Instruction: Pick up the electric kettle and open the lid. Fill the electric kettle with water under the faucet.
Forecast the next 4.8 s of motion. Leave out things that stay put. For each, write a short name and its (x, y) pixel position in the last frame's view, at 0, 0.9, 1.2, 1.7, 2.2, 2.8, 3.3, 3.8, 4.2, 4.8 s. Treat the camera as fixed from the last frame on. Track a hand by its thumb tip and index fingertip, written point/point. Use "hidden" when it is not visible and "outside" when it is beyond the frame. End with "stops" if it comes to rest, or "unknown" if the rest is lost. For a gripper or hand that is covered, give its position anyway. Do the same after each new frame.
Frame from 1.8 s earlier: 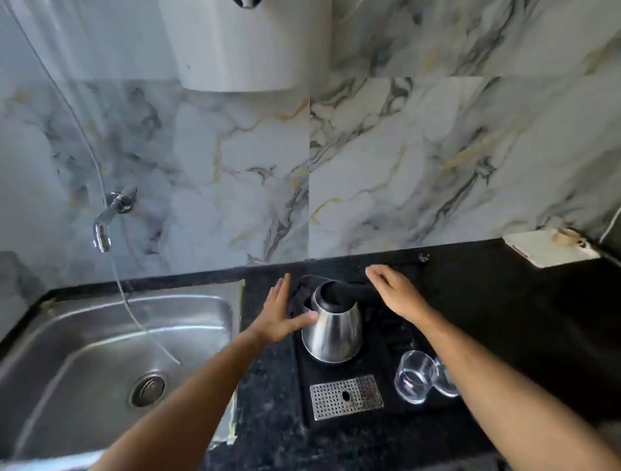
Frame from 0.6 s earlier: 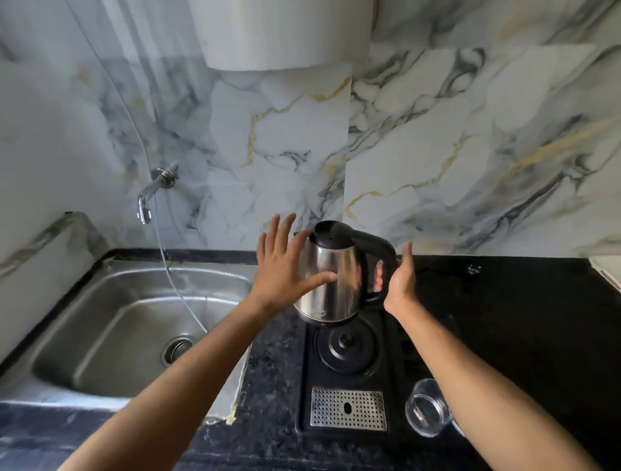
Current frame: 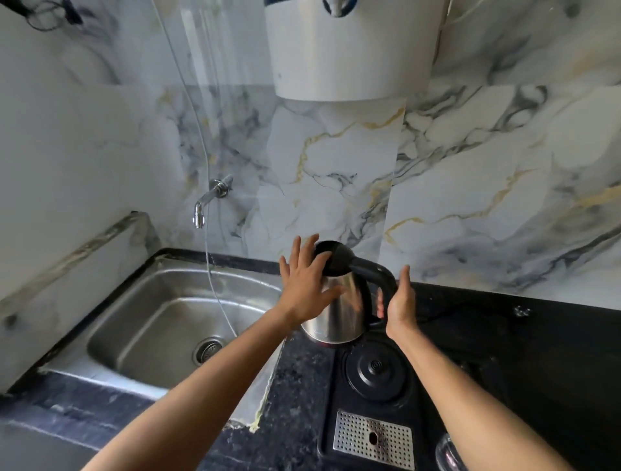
stainless steel electric kettle: (336, 296) (214, 277) (207, 269) (206, 265) stops
left hand: (343, 284)/(330, 252) (174, 211)/(175, 208) (204, 220)/(201, 222) (205, 219)/(197, 218) (197, 220)/(204, 220) (197, 216)/(203, 219) (165, 197)/(200, 217) stops
right hand: (404, 265)/(379, 297) (270, 252)/(254, 276) (256, 247)/(240, 270) (252, 244)/(236, 265) (248, 242)/(234, 263) stops

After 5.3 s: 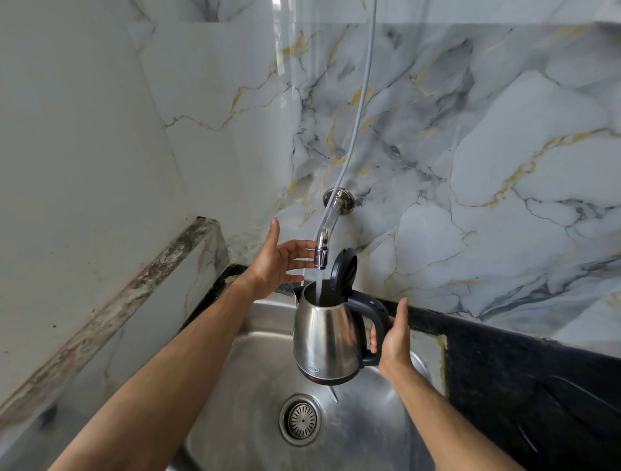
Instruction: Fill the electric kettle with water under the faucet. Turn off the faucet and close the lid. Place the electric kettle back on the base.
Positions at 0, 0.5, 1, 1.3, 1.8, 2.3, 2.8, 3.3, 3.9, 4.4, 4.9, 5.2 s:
stainless steel electric kettle: (328, 334) (327, 335) (328, 334) (330, 334) (330, 329) (391, 364) (574, 418) outside outside outside outside outside
left hand: (276, 218)/(317, 250) (275, 217)/(318, 249) (317, 253)/(319, 252) (322, 262)/(320, 256) (333, 260)/(311, 255) (400, 283)/(401, 267) (603, 412)/(561, 341) outside outside outside outside outside
right hand: (400, 300)/(371, 331) (400, 300)/(372, 332) (402, 298)/(372, 330) (404, 299)/(374, 331) (402, 296)/(373, 327) (486, 330)/(445, 365) outside outside outside outside outside outside

